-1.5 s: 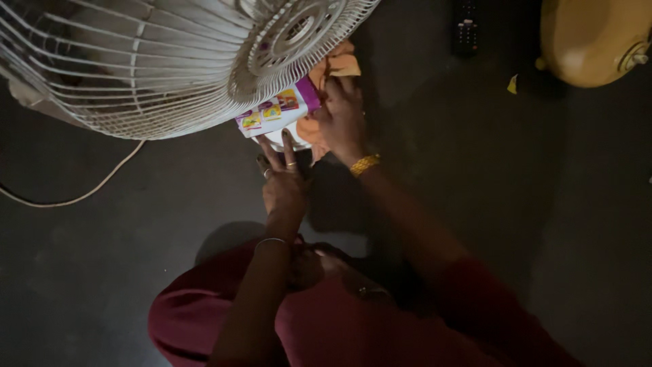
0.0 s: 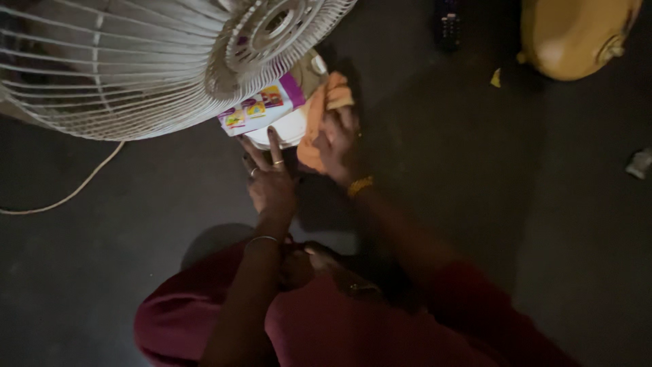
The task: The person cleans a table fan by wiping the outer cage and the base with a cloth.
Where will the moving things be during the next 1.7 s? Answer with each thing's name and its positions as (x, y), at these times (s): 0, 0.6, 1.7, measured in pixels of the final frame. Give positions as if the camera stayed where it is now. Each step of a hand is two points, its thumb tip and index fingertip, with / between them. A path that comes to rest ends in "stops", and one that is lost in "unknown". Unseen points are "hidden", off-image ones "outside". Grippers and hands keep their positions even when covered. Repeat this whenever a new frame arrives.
orange cleaning cloth: (320, 120) (314, 126) (219, 136)
left hand: (300, 174)/(268, 128) (279, 175)/(269, 127) (284, 160)/(237, 139)
right hand: (319, 127)/(321, 111) (318, 137)/(320, 119) (248, 157)/(236, 141)

